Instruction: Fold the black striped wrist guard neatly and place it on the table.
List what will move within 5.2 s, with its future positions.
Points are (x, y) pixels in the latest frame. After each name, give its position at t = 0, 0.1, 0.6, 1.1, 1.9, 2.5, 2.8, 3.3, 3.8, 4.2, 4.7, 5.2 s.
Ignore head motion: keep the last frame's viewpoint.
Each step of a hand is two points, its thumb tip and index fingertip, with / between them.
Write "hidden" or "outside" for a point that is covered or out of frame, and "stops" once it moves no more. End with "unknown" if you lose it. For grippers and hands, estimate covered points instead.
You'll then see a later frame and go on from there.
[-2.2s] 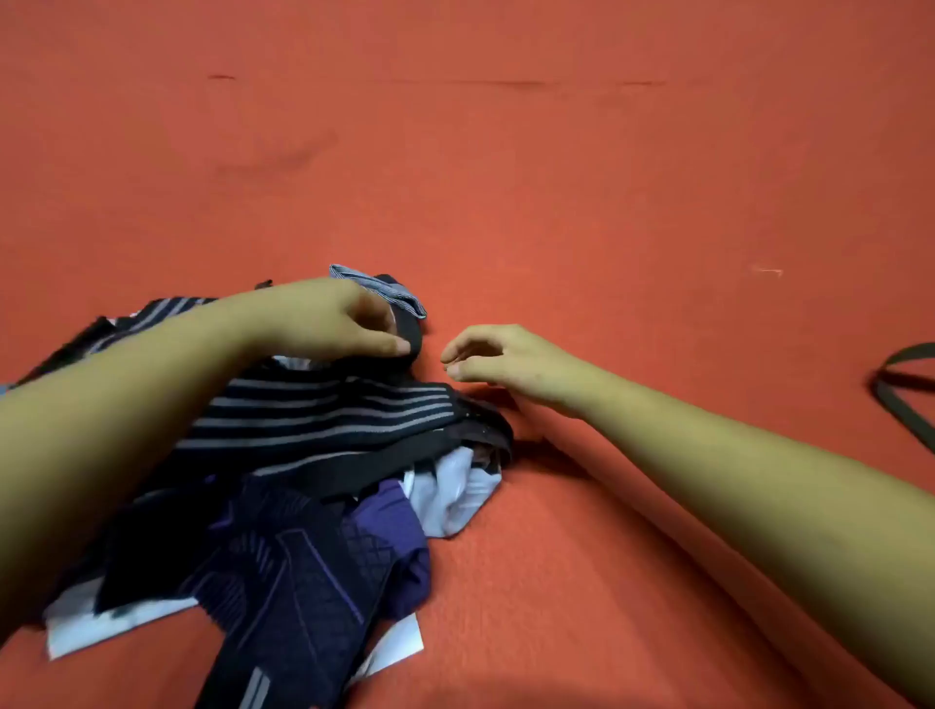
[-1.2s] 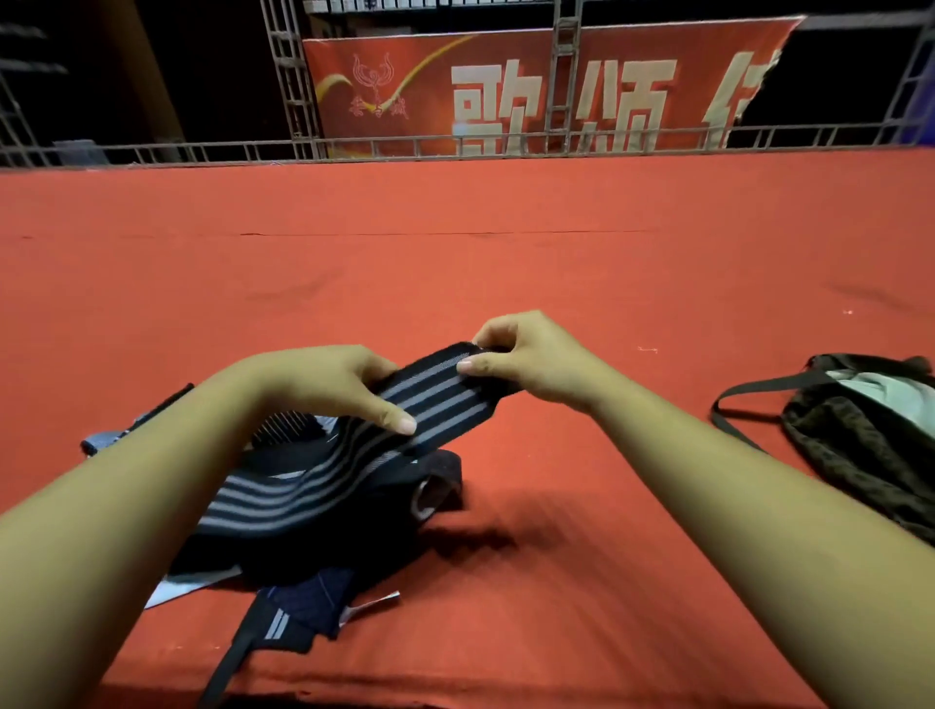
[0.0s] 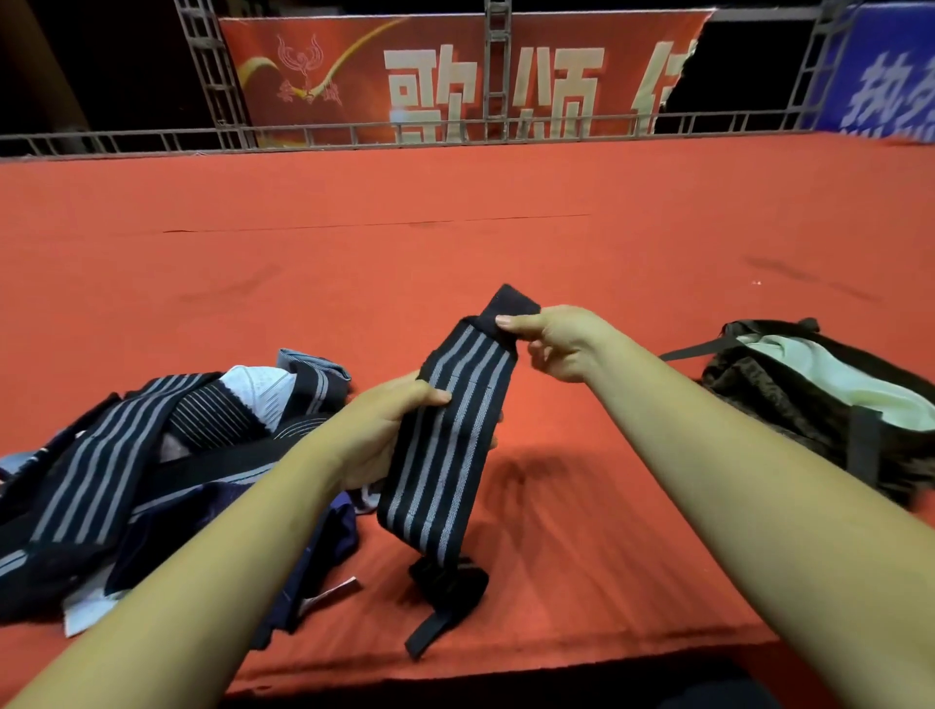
black wrist guard with four gray stripes: (446, 439) (454, 436) (478, 440) (471, 453) (484, 440) (472, 432) (461, 429) (478, 400) (491, 431) (480, 452) (491, 445) (545, 398)
left hand: (452, 407)/(477, 397) (460, 422)/(489, 426) (448, 362)/(504, 373) (430, 368)/(473, 364) (483, 414)/(497, 411) (413, 360)/(465, 380) (442, 373)/(442, 373) (480, 380)/(503, 386) (453, 413)/(485, 410) (436, 392)/(471, 408) (467, 398)/(473, 383) (526, 395)/(521, 374)
right hand: (496, 327)/(512, 321) (500, 314)/(508, 302) (499, 305)/(492, 295) (490, 372)/(470, 363) (488, 338)/(497, 320) (479, 415)/(467, 393) (466, 434)/(471, 407) (491, 359)/(495, 339) (499, 413)/(504, 385) (502, 470)/(488, 440) (493, 469)/(515, 459) (552, 422)/(551, 411)

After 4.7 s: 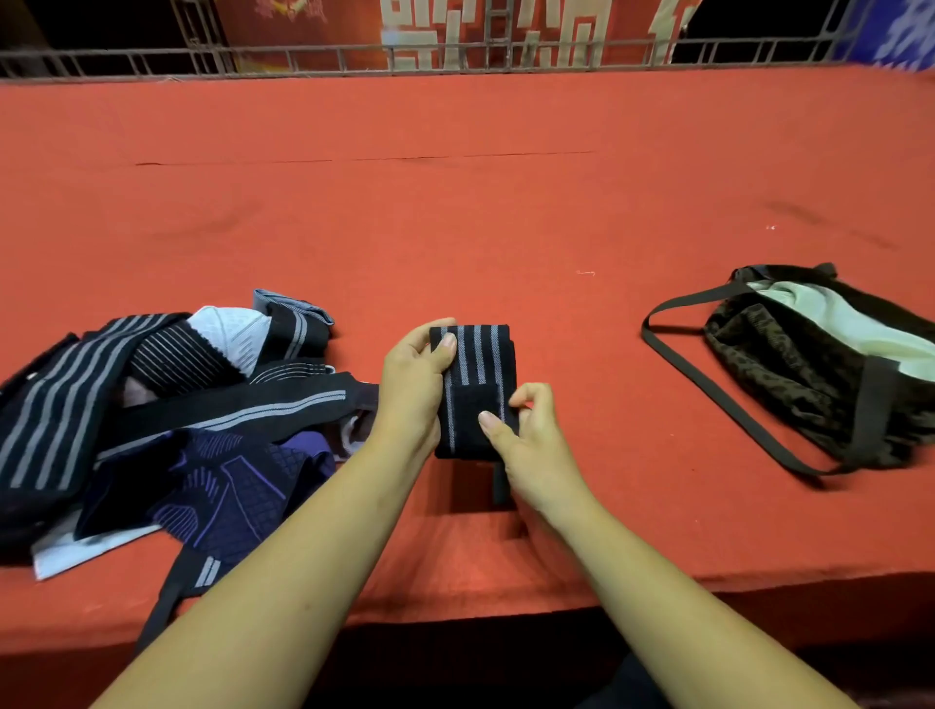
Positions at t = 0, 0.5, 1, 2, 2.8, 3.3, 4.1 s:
black wrist guard with four gray stripes: (476, 392) (538, 344) (544, 344) (518, 350) stops
black wrist guard with double center stripe: (234, 414) (234, 414) (234, 414) (301, 373) (358, 337) (433, 344) (454, 455)
left hand: (453, 343)/(460, 326) (519, 341)/(514, 319) (506, 339)/(504, 337) (307, 352)/(280, 355) (324, 339)/(308, 344) (412, 317)/(426, 321) (439, 380)/(489, 399)
right hand: (479, 417)/(503, 407) (545, 370)/(544, 358) (559, 357)/(574, 366) (317, 370)/(319, 360) (461, 270)/(465, 275) (495, 228)/(500, 235) (483, 349)/(473, 335)

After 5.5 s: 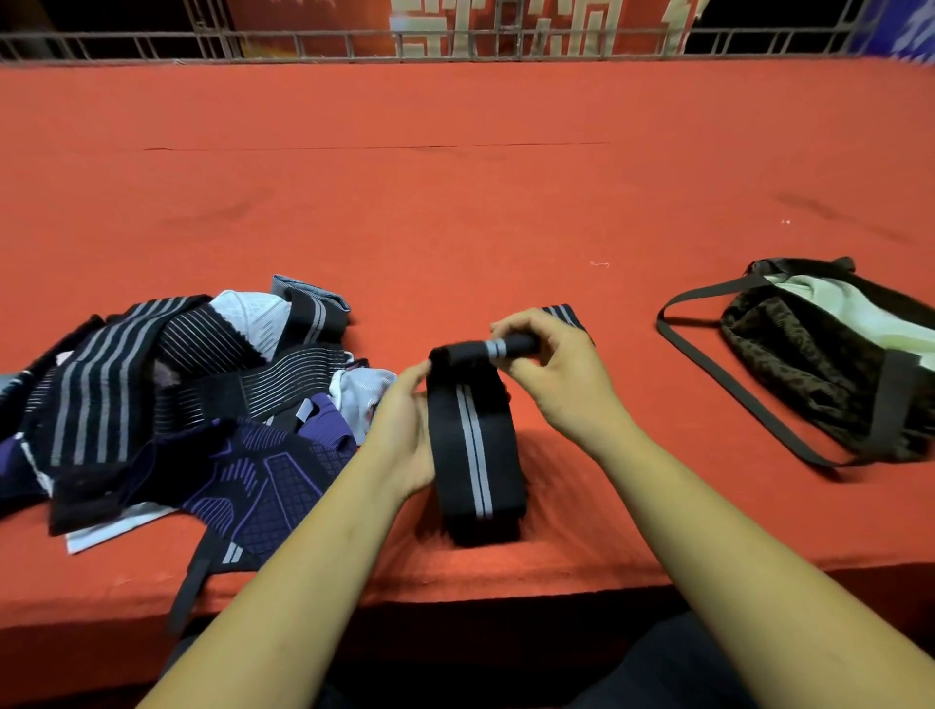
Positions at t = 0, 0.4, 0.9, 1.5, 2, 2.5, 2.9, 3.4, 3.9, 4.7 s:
black wrist guard with double center stripe: (473, 431) (459, 428) (477, 406) (492, 427) (478, 415) (544, 354) (565, 309) (568, 314) (560, 317) (560, 317)
black pinstriped elastic wrap: (263, 389) (263, 389) (263, 389) (263, 389) (263, 389) (263, 389) (263, 389) (263, 389) (263, 389) (314, 379)
left hand: (437, 365)/(485, 381) (449, 372)/(468, 376) (465, 359)/(477, 338) (453, 393)/(487, 389) (462, 398)/(458, 379) (539, 371)/(531, 342) (549, 334)/(559, 329) (544, 336)/(565, 322) (450, 318)/(465, 315) (296, 379)/(282, 370)
right hand: (502, 364)/(494, 345) (471, 440)/(459, 407) (479, 372)/(490, 340) (497, 398)/(493, 373) (501, 404)/(499, 399) (554, 373)/(558, 376) (586, 321)/(592, 322) (585, 327)/(587, 330) (553, 287)/(549, 276) (333, 368)/(345, 362)

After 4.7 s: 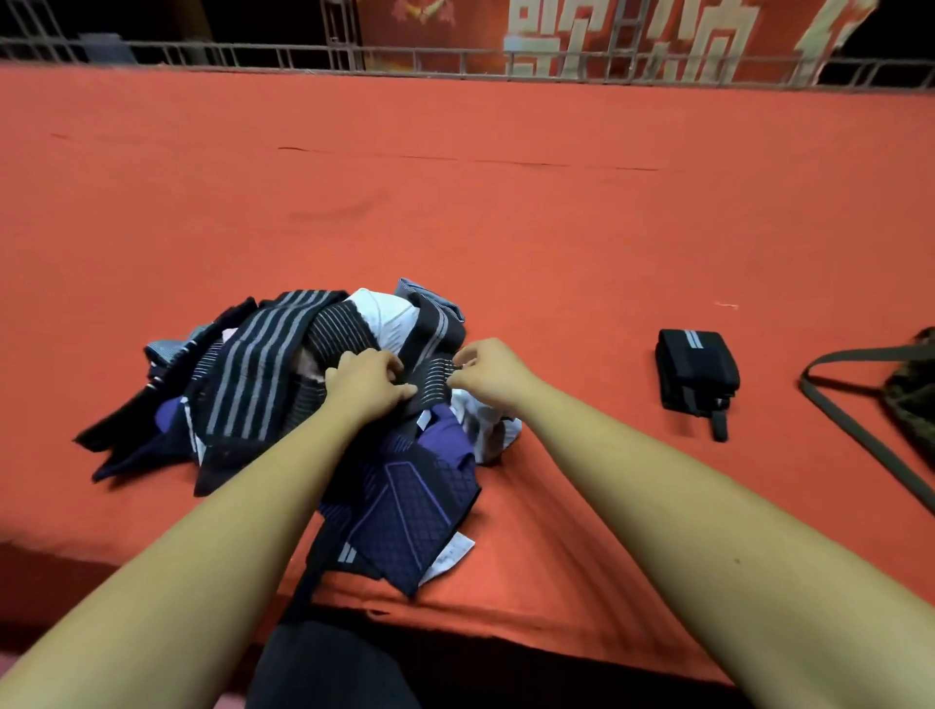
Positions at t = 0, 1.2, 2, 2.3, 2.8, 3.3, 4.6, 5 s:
black pinstriped elastic wrap: (424, 384) (421, 369) (478, 419) (549, 479) (547, 493) (531, 475) (629, 500) (621, 500)
left hand: (415, 384)/(401, 373) (429, 339)/(436, 350) (499, 411)/(491, 417) (558, 460)/(538, 497) (466, 368)/(472, 355) (466, 401)/(462, 417) (644, 439)/(654, 412) (640, 434)/(649, 437)
right hand: (456, 380)/(464, 375) (462, 345)/(468, 342) (560, 398)/(547, 399) (589, 391)/(589, 418) (516, 416)/(525, 404) (496, 398)/(504, 415) (649, 415)/(635, 392) (659, 403)/(650, 416)

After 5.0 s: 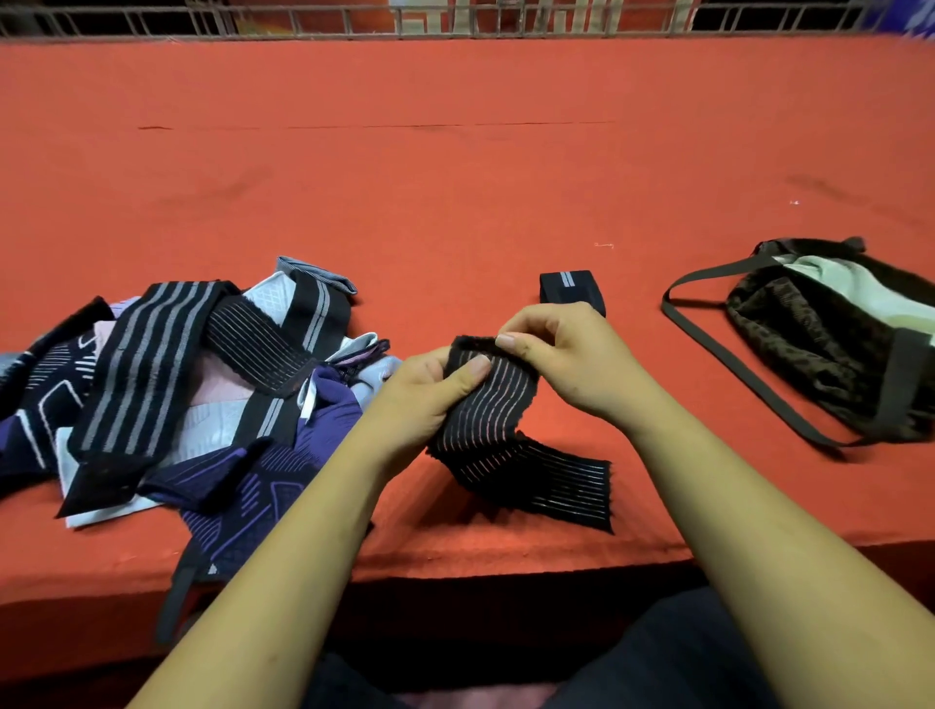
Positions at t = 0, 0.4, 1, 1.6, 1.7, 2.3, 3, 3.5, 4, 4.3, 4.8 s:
black pinstriped elastic wrap: (494, 431) (525, 396) (507, 410) (490, 433) (489, 433) (521, 420) (490, 410) (490, 398) (545, 293) (566, 274) (573, 286)
left hand: (486, 365)/(501, 367) (525, 418)/(543, 387) (474, 371)/(520, 391) (457, 358)/(503, 375) (487, 386)/(507, 389) (529, 430)/(537, 439) (462, 363)/(497, 376) (475, 374)/(487, 361) (520, 275)/(521, 272) (545, 260)/(539, 259) (553, 272)/(542, 278)
right hand: (504, 335)/(499, 348) (524, 254)/(520, 265) (536, 247)/(529, 251) (495, 418)/(492, 410) (490, 425)/(489, 419) (526, 329)/(527, 327) (525, 450)/(508, 422) (515, 427)/(524, 419) (574, 315)/(579, 309) (594, 294)/(600, 289) (601, 298)/(605, 310)

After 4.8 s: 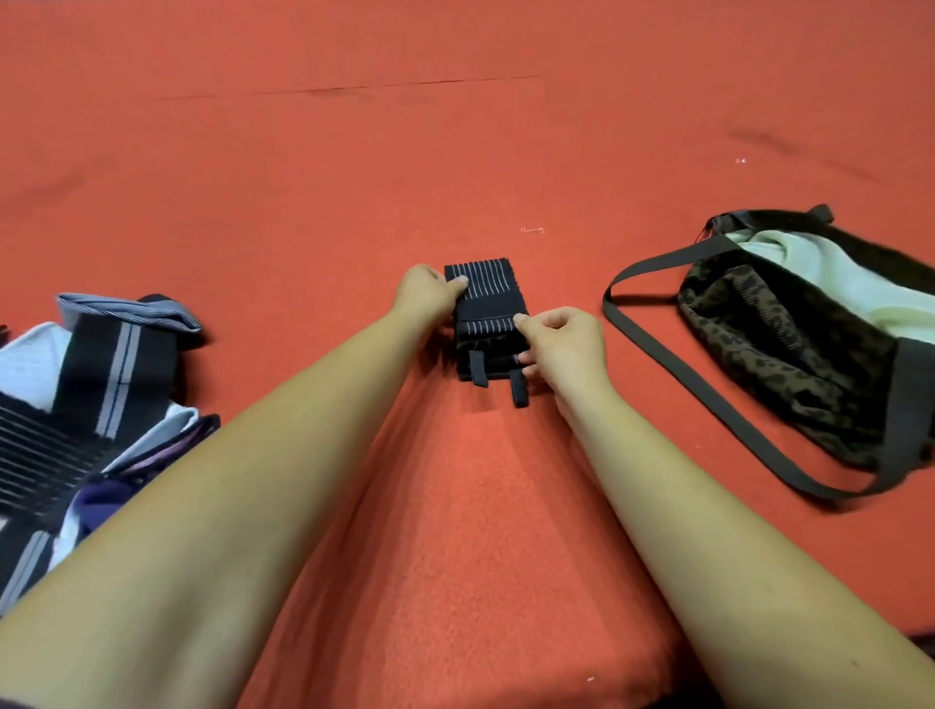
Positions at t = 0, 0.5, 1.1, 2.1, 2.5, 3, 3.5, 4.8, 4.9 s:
black pinstriped elastic wrap: (37, 460) (37, 460) (37, 460) (10, 439) outside (104, 392) (221, 324) (368, 515) (369, 528)
left hand: (464, 278)/(448, 290) (215, 378)/(209, 397) (61, 519)/(61, 543) (44, 511)/(23, 518) outside outside (135, 413)/(45, 415) (320, 500)/(364, 463) (304, 495)/(353, 456)
right hand: (522, 314)/(529, 329) (341, 418)/(337, 424) (163, 457)/(175, 477) (127, 486)/(176, 500) (120, 402)/(142, 409) (48, 400)/(40, 401) (260, 283)/(266, 312) (367, 391)/(354, 376) (372, 440)/(347, 421)

